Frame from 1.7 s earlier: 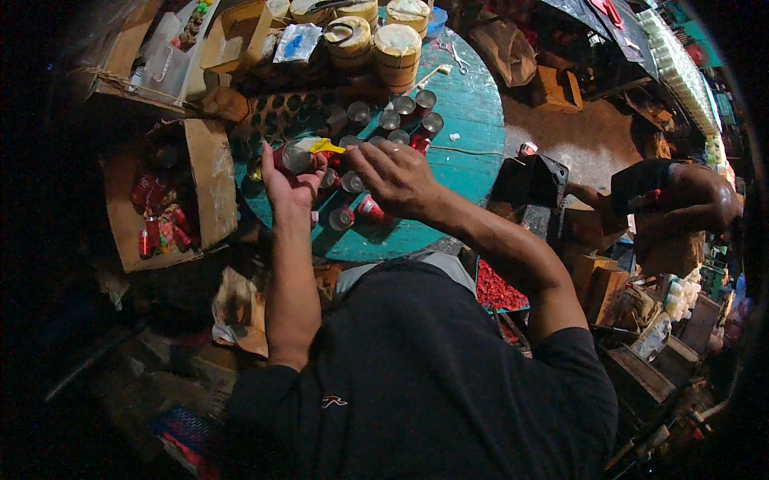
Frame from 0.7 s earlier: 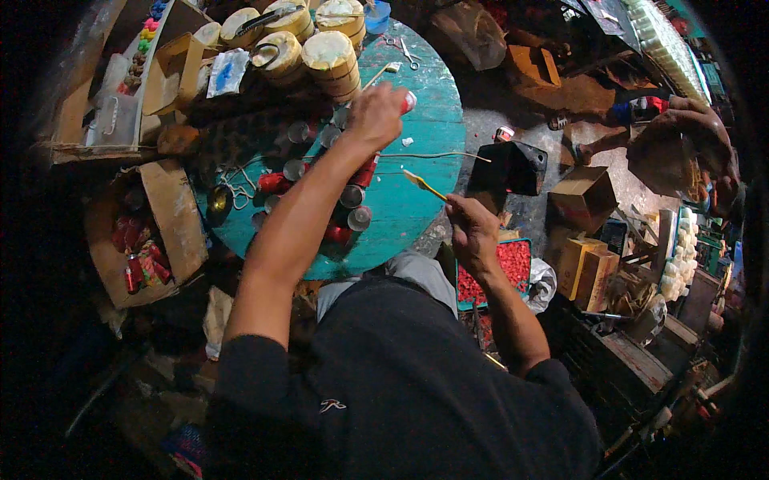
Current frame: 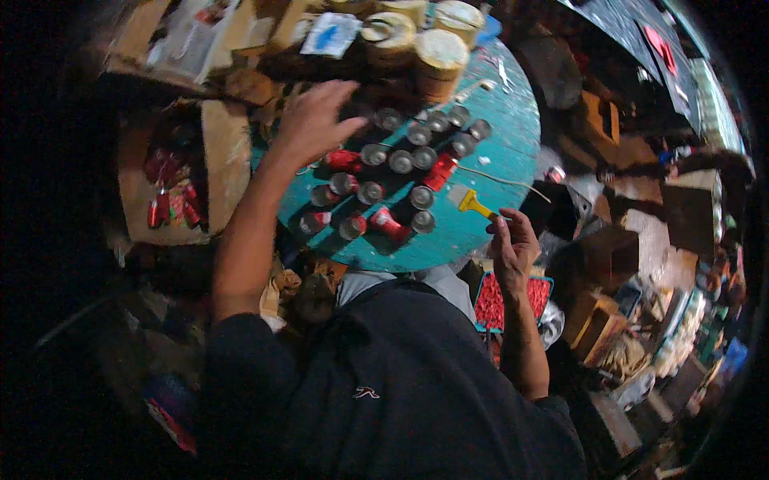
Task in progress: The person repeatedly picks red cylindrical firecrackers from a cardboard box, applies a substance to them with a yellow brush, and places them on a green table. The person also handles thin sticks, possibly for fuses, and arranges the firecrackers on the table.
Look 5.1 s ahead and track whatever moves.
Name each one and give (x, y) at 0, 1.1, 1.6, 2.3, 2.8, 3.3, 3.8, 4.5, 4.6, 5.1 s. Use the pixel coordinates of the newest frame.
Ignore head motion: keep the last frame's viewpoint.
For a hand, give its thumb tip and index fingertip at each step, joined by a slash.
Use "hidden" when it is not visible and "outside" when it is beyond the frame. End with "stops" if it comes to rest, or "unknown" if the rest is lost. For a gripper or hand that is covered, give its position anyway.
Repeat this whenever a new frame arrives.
yellow brush: (471, 202) (291, 161) (252, 166) (216, 200) (229, 196) (229, 206) (235, 202) (257, 206) (258, 200) (317, 210)
small red can: hidden (170, 196) (164, 211) (184, 197) (188, 203) (181, 213) (189, 208) (203, 209) (207, 201) (280, 198)
left hand: (359, 121)/(351, 86) (174, 198)/(165, 191) (153, 210)/(158, 200) (180, 194)/(195, 181) (185, 193)/(197, 174) (188, 202)/(194, 182) (207, 203)/(207, 189) (219, 198)/(220, 183) (220, 196)/(223, 178) (274, 190)/(290, 178)
right hand: (498, 220)/(497, 211) (299, 163)/(299, 156) (268, 172)/(272, 164) (235, 212)/(215, 200) (231, 194)/(230, 200) (235, 214)/(238, 214) (244, 225)/(239, 213) (267, 226)/(264, 214) (272, 222)/(259, 208) (338, 232)/(327, 212)

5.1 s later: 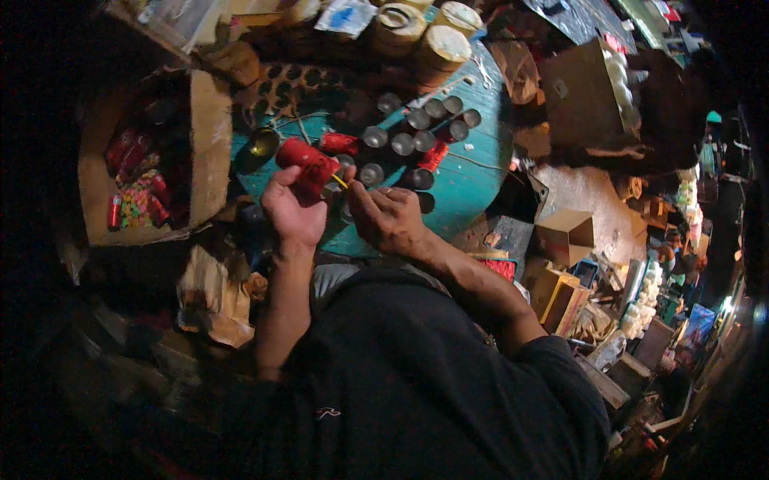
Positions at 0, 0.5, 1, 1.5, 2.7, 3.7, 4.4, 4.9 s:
yellow brush: (339, 181) (465, 207) (499, 179) (371, 162) (156, 196) (270, 143) (179, 194) (211, 183)
small red can: (308, 163) (442, 151) (450, 178) hidden (452, 174) stops
small red can: hidden hidden hidden (155, 210) (139, 201) (153, 214) (154, 192) (165, 192)
left hand: (293, 158)/(306, 147) (452, 165)/(434, 143) (458, 179)/(459, 167) (170, 198)/(159, 187) (145, 187)/(152, 180) (143, 226)/(153, 206) (154, 194)/(159, 180) (165, 177)/(165, 168)
right hand: (359, 206)/(353, 183) (488, 227)/(480, 228) (516, 206)/(507, 206) (400, 178)/(401, 186) (199, 211)/(168, 193) (284, 151)/(286, 149) (227, 225)/(197, 200) (233, 199)/(224, 177)

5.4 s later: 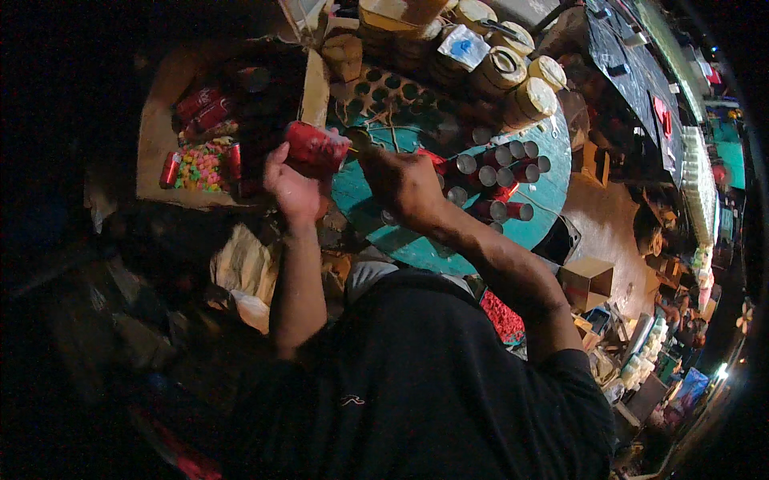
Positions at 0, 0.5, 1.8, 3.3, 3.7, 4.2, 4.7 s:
yellow brush: (357, 151) (352, 144) (389, 168) (579, 256) (552, 199) (481, 190) (455, 189)
small red can: (317, 146) (314, 141) (331, 157) (546, 179) stops
small red can: (234, 162) (234, 162) (234, 162) (234, 162) (236, 158) (234, 171) (256, 175)
left hand: (287, 138)/(301, 126) (283, 130)/(309, 119) (322, 140)/(334, 132) (508, 169)/(514, 158) (240, 173)/(230, 164) (263, 197)/(264, 193) (248, 184)/(246, 171)
right hand: (365, 176)/(361, 160) (370, 150)/(363, 142) (419, 163)/(414, 164) (593, 265)/(595, 259) (572, 208)/(576, 197) (501, 199)/(511, 183) (492, 196)/(494, 187)

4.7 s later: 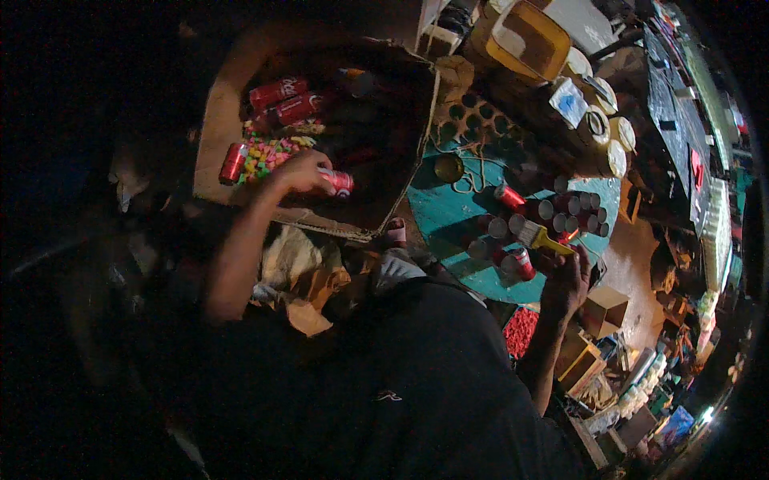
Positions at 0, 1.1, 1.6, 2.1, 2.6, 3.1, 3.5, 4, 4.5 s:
yellow brush: (544, 240) (497, 196) (446, 225) (454, 227) (454, 216) (454, 212) (453, 221) (483, 223) (518, 233)
small red can: (232, 163) (312, 156) (408, 208) (433, 211) (427, 206) (437, 193) (432, 203) (458, 209) (502, 223)
small red can: (334, 182) hidden (306, 178) stops
left hand: (327, 194)/(323, 176) (269, 145)/(286, 129) (402, 210)/(387, 173) (415, 204)/(410, 170) (424, 197)/(411, 169) (417, 187)/(409, 164) (407, 174)/(420, 165) (434, 181)/(436, 165) (476, 196)/(477, 184)
right hand: (575, 254)/(576, 244) (525, 233)/(519, 220) (481, 238)/(477, 229) (464, 244)/(462, 232) (463, 220)/(459, 223) (462, 243)/(463, 224) (475, 235)/(467, 233) (496, 250)/(494, 236) (527, 258)/(530, 238)

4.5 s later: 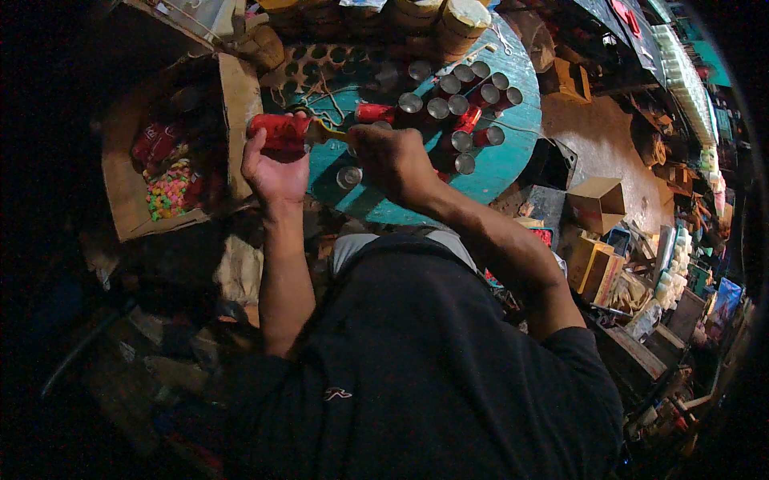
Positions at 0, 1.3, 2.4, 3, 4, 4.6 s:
yellow brush: (327, 133) (488, 143) (570, 139) (487, 92) (364, 97) (363, 110)
small red can: (280, 133) (396, 128) (556, 95) hidden (491, 81) (491, 81)
tall Coca-Cola can: hidden hidden hidden (196, 98) (184, 154) (169, 188)
left hand: (257, 126)/(267, 115) (393, 130)/(388, 118) (514, 103)/(516, 80) (224, 102)/(222, 90) (174, 163)/(184, 147) (237, 146)/(230, 132)
right hand: (359, 153)/(350, 132) (506, 173)/(505, 163) (589, 165)/(583, 159) (523, 115)/(516, 110) (399, 101)/(393, 102) (394, 110)/(390, 113)

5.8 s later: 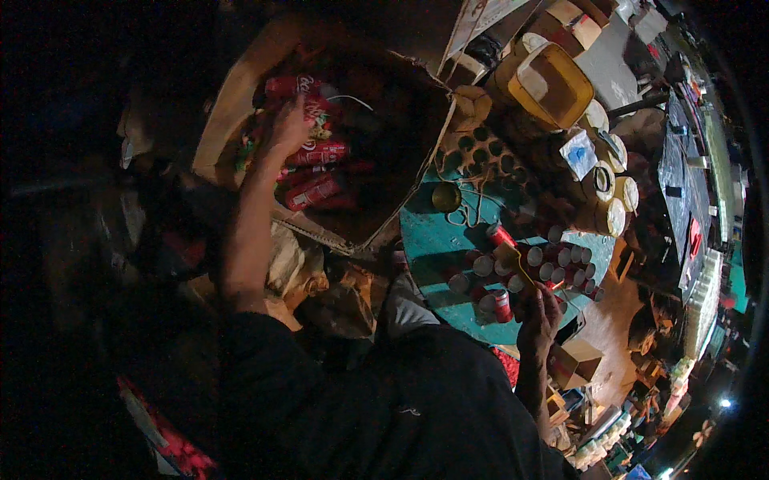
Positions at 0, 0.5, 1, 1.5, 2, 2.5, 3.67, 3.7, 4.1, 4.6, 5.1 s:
yellow brush: (514, 262) (511, 262) (509, 264) (508, 267) (505, 265) (506, 263) (449, 200) (451, 202) stops
white speckled candle: hidden hidden hidden (336, 118) (327, 140) (332, 137) hidden hidden hidden hidden hidden
left hand: (304, 125)/(293, 95) (300, 158)/(294, 120) (309, 161)/(310, 141) (346, 139)/(348, 133) (308, 129)/(336, 113) (310, 124)/(325, 119) (432, 261)/(428, 252) (432, 263)/(427, 253) (394, 257)/(390, 246) (448, 277)/(446, 257) (500, 347)/(497, 330)
right hand: (539, 289)/(530, 282) (537, 290)/(529, 283) (532, 292)/(526, 285) (532, 294)/(525, 287) (530, 291)/(522, 284) (530, 289)/(523, 282) (468, 215)/(464, 214) (473, 222)/(469, 220) (508, 329)/(507, 321) (541, 348)/(546, 341) (557, 302)/(565, 292)

